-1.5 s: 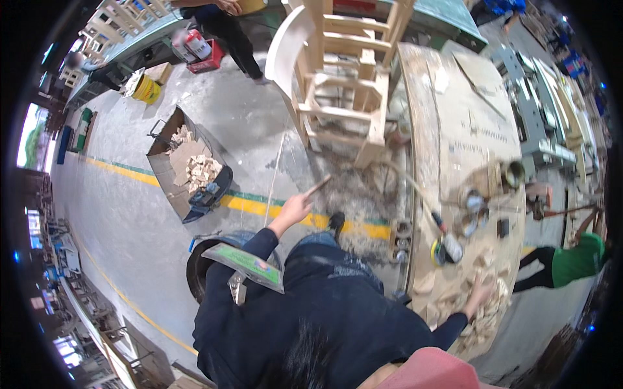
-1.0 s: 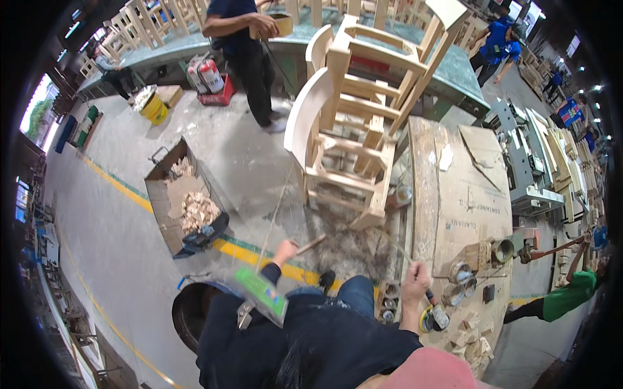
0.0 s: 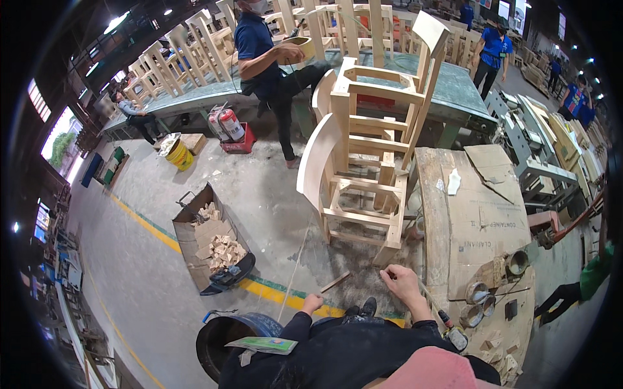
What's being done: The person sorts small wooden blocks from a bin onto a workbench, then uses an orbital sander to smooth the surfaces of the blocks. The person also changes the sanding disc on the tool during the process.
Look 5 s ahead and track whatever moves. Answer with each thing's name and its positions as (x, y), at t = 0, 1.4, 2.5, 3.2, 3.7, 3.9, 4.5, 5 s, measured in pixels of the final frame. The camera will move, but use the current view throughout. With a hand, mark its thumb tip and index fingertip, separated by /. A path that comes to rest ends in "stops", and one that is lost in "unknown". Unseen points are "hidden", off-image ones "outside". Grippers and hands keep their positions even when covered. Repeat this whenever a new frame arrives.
wooden chair frame with curved backrest: (352, 202) (352, 202) (352, 202) (352, 202) (352, 202) (352, 202) (352, 202) (363, 212)
left hand: (322, 299)/(323, 300) (304, 311)/(305, 309) (218, 287)/(222, 286) (209, 299)/(212, 300) (211, 303)/(214, 302) (214, 298)/(216, 299) (276, 203)/(279, 202) (334, 171)/(335, 166)
right hand: (384, 274)/(388, 274) (377, 274)/(376, 273) (339, 283)/(345, 294) (315, 267)/(324, 279) (313, 269)/(320, 277) (315, 268)/(321, 276) (333, 264)/(335, 266) (332, 228)/(327, 229)

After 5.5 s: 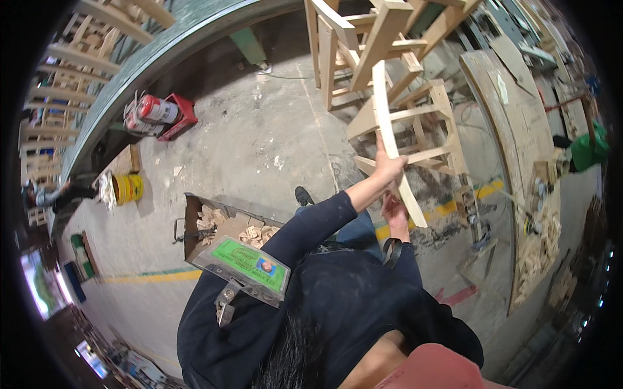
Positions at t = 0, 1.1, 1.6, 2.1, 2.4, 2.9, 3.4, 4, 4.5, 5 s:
wooden chair frame with curved backrest: (409, 146) (333, 165) (302, 176) (256, 152) (222, 127) (211, 98) (233, 78) stops
half-drum metal bin of wooden blocks: (232, 226) (232, 226) (232, 226) (232, 226) (232, 226) (232, 226) (232, 226) (232, 226) (232, 226) (250, 227)
left hand: (404, 160)/(377, 130) (294, 169)/(292, 163) (210, 156)/(209, 157) (151, 128)/(153, 129) (123, 115)/(124, 117) (132, 104)/(125, 106) (232, 194)/(225, 197) (299, 258)/(300, 260) (300, 270)/(301, 270) (301, 235)/(297, 234)
right hand: (402, 191)/(391, 184) (401, 187)/(407, 185) (366, 179)/(372, 179) (297, 137)/(308, 140) (262, 101)/(268, 106) (243, 82)/(249, 80) (284, 97)/(286, 97) (329, 153)/(329, 152) (403, 172)/(406, 171) (441, 214)/(444, 216)

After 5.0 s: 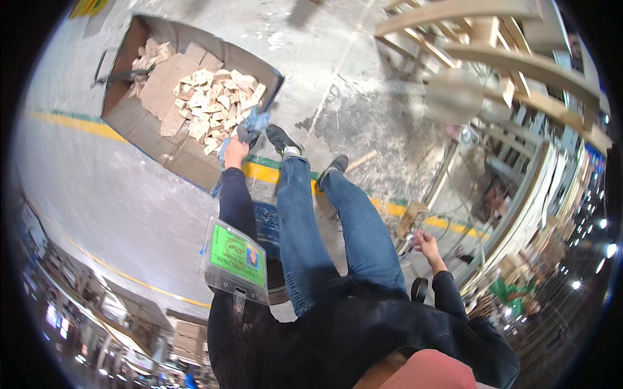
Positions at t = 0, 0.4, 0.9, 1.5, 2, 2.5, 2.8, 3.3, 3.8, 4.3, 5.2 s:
half-drum metal bin of wooden blocks: (187, 97) (221, 82) (291, 75) (325, 76) (305, 100) stops
bunch of small drilled wooden blocks: hidden hidden hidden hidden hidden hidden hidden (352, 72) (341, 80) (336, 93) (341, 97)
left hand: (244, 143)/(239, 138) (281, 104)/(277, 103) (345, 105)/(337, 110) (399, 102)/(386, 96) (326, 106)/(320, 106) (344, 68)/(327, 55) (352, 62)/(335, 54) (358, 66)/(343, 61) (351, 83)/(341, 74) (346, 85)/(332, 77) (346, 101)/(339, 84)
right hand: (417, 232)/(415, 233) (399, 261)/(397, 259) (390, 264)/(386, 261) (408, 250)/(404, 246) (381, 124)/(376, 119) (374, 76)/(383, 77) (363, 72)/(372, 72) (369, 67)/(366, 69) (353, 74)/(355, 68) (344, 85)/(344, 80) (351, 82)/(344, 85)

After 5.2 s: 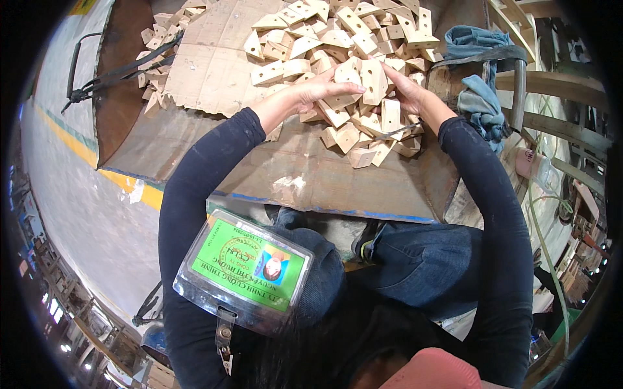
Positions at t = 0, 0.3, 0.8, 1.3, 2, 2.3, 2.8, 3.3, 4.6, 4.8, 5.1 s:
bunch of small drilled wooden blocks: (358, 88) (361, 86) (368, 86) (414, 12) hidden hidden hidden hidden hidden hidden hidden
left hand: (367, 89)/(353, 65) (367, 77)/(358, 69) (365, 66)/(365, 69) outside unknown
right hand: (378, 57)/(364, 72) (380, 56)/(367, 74) (388, 56)/(373, 67) outside unknown

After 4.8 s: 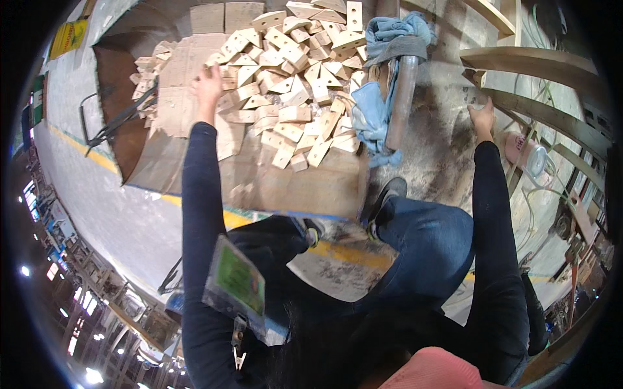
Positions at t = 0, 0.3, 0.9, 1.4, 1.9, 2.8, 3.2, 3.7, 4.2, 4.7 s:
single drilled wooden block: hidden (481, 93) (479, 90) (232, 164) (312, 65) hidden hidden hidden hidden hidden
bunch of small drilled wooden blocks: hidden hidden hidden hidden hidden (296, 78) (294, 95) (295, 102) (294, 115) (290, 127)
left hand: (221, 64)/(205, 64) (248, 48)/(223, 48) (292, 56)/(280, 52) (260, 83)/(265, 64) (232, 67)/(227, 66) (276, 75)/(282, 67) (280, 103)/(287, 81) (284, 108)/(284, 84) (286, 102)/(288, 86) (271, 156)/(274, 106)
right hand: (471, 105)/(491, 97) (477, 91)/(492, 83) (488, 82)/(489, 82) (307, 90)/(319, 70) (316, 52)/(345, 41) (305, 60)/(325, 52) (291, 77)/(317, 76) (289, 81)/(305, 85) (283, 82)/(293, 93) (277, 96)/(295, 105)

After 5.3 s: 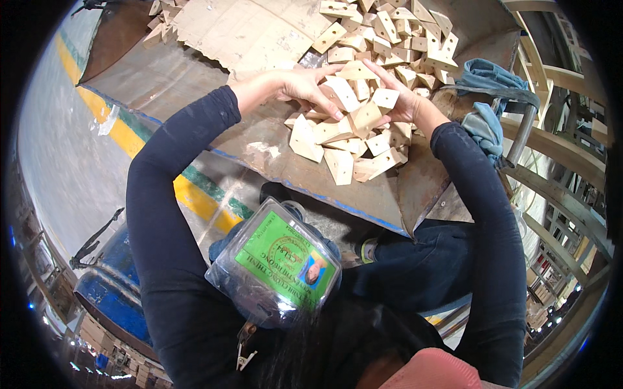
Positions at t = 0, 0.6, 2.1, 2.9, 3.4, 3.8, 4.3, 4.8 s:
bunch of small drilled wooden blocks: (354, 102) (365, 91) hidden (540, 368) (535, 363) (528, 371) stops
left hand: (336, 119)/(343, 73) (347, 107)/(362, 70) unknown
right hand: (371, 64)/(353, 76) (403, 53)/(366, 74) unknown

